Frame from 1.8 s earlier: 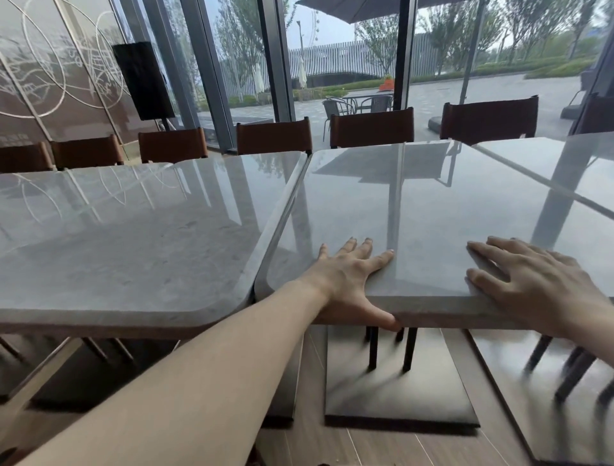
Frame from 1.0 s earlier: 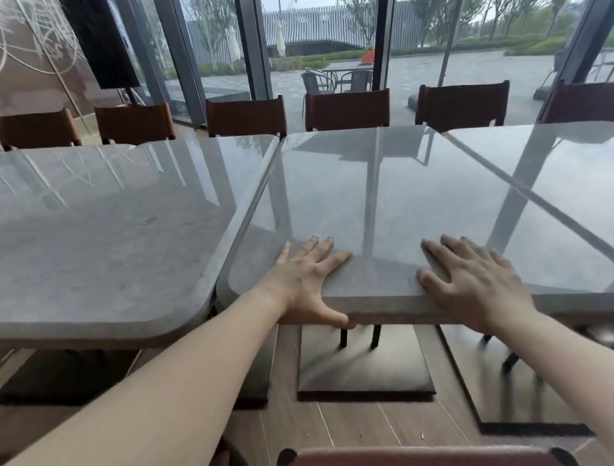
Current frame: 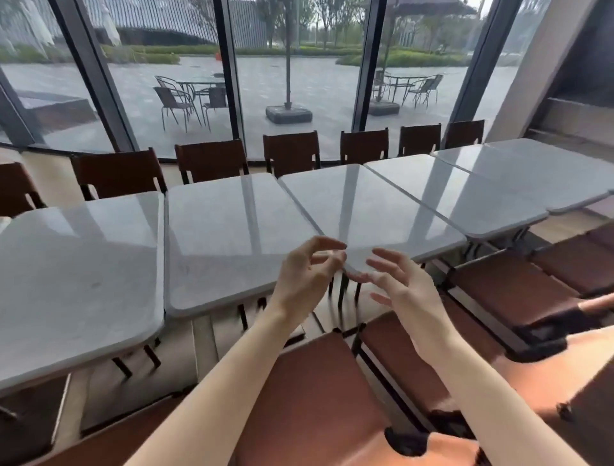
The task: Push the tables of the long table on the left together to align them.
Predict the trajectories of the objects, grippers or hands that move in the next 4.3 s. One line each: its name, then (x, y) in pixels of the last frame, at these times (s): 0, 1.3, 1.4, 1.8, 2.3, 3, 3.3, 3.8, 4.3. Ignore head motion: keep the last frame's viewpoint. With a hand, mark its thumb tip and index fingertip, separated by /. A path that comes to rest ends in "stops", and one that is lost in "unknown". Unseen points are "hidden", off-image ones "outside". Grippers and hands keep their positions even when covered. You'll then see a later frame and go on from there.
left hand: (344, 253)/(348, 249) outside outside (609, 257)/(607, 258) (496, 211)/(495, 214) (446, 227)/(450, 228) (431, 238)/(430, 238) (402, 257)/(386, 242) (397, 255)/(381, 243)
right hand: (371, 273)/(370, 251) outside outside outside (527, 209)/(520, 206) (469, 218)/(463, 217) (462, 223)/(454, 218) (421, 241)/(415, 231) (421, 241)/(412, 234)

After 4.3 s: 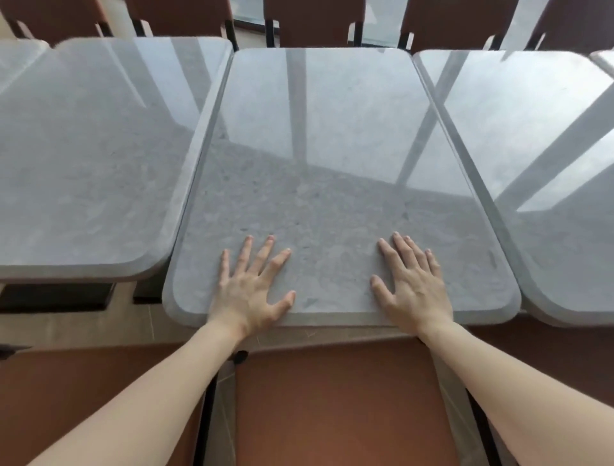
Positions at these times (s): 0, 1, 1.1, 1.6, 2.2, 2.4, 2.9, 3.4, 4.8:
gray marble-top table: (331, 173) (340, 177) (339, 174) (340, 178) (340, 178) (340, 180) (339, 179) (339, 176) (344, 172)
left hand: (292, 292)/(286, 246) (294, 284)/(282, 241) (293, 281)/(283, 240) (291, 278)/(282, 239) (292, 279)/(283, 237) (292, 279)/(284, 237) (293, 277)/(284, 236) (293, 275)/(284, 236) (293, 273)/(284, 229)
right hand: (375, 278)/(382, 244) (367, 270)/(377, 236) (367, 270)/(377, 237) (365, 268)/(376, 233) (364, 268)/(376, 228) (364, 267)/(375, 227) (362, 264)/(376, 226) (361, 262)/(375, 223) (361, 255)/(374, 218)

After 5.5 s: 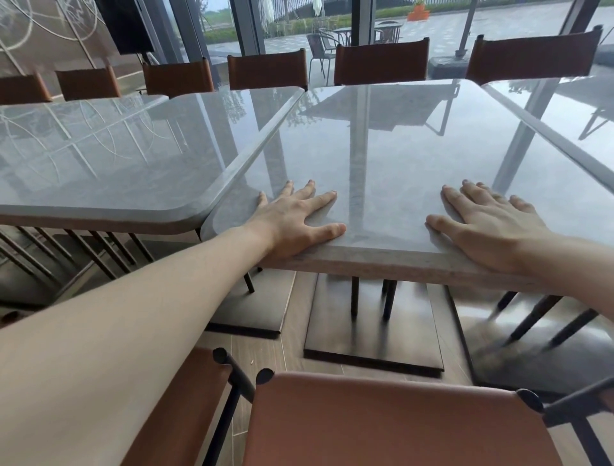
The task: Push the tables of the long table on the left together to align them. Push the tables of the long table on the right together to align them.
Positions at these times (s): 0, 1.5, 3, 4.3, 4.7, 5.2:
gray marble-top table: (403, 168) (397, 162) (404, 138) (424, 50) (424, 50) hidden
left hand: (342, 224)/(336, 189) (346, 210)/(337, 180) (339, 208)/(337, 179) unknown
right hand: (430, 214)/(445, 182) (421, 198)/(440, 173) (430, 195)/(447, 174) unknown

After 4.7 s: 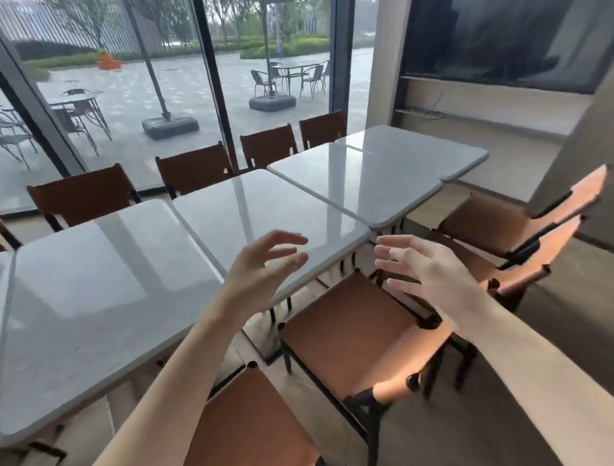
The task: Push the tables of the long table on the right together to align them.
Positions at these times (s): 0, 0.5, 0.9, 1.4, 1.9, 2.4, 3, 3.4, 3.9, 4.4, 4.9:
left hand: (307, 253)/(309, 242) outside outside outside outside outside outside outside outside (587, 69)/(584, 71) (518, 62)/(520, 62)
right hand: (393, 249)/(377, 242) outside outside outside outside outside outside outside outside (595, 73)/(593, 73) (526, 65)/(525, 64)

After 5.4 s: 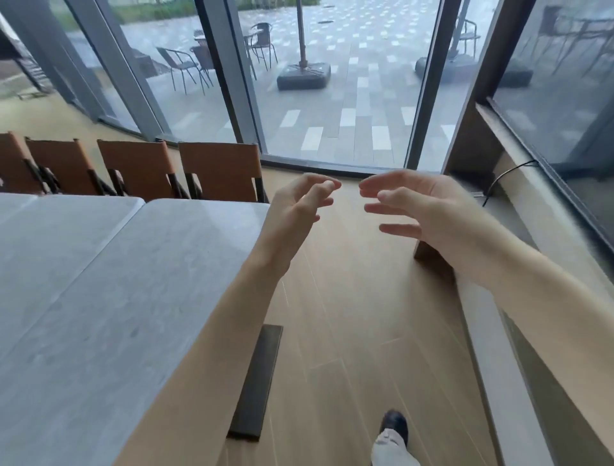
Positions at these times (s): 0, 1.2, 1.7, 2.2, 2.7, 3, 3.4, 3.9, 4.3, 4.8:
left hand: (329, 180)/(342, 184) (256, 49)/(261, 52) (242, 33)/(245, 36) (213, 29)/(214, 31) (140, 27)/(143, 27) (111, 29)/(114, 30) (87, 37)/(89, 37) (55, 39)/(58, 39) (15, 48)/(15, 49) outside
right hand: (380, 195)/(360, 188) (274, 51)/(264, 47) (255, 38)/(247, 33) (222, 29)/(215, 26) (149, 28)/(140, 24) (121, 29)/(111, 25) (97, 37)/(88, 33) (65, 40)/(57, 37) (20, 41)/(12, 39) outside

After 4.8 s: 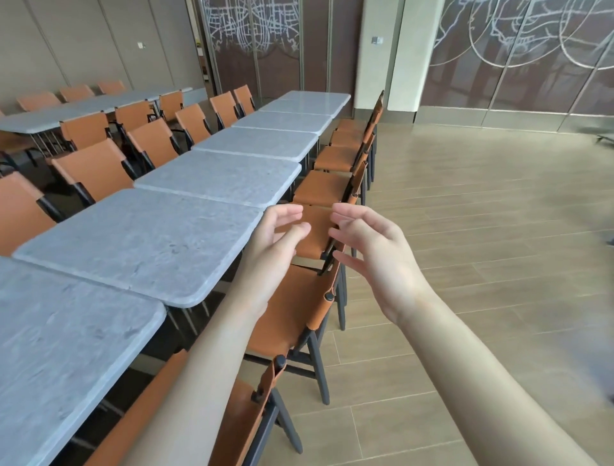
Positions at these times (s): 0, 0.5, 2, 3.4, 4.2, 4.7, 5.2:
gray marble-top table: (221, 177) (221, 177) (221, 177) (238, 184) (234, 185) (232, 185) (229, 185)
left hand: (308, 220)/(309, 207) (392, 146)/(394, 141) (332, 116)/(335, 116) (288, 188)/(269, 180) (291, 184)/(272, 176) (290, 186)/(272, 176) (282, 191)/(265, 181)
right hand: (346, 222)/(331, 207) (418, 146)/(407, 138) (336, 114)/(331, 117) (292, 184)/(275, 172) (291, 182)/(276, 172) stops

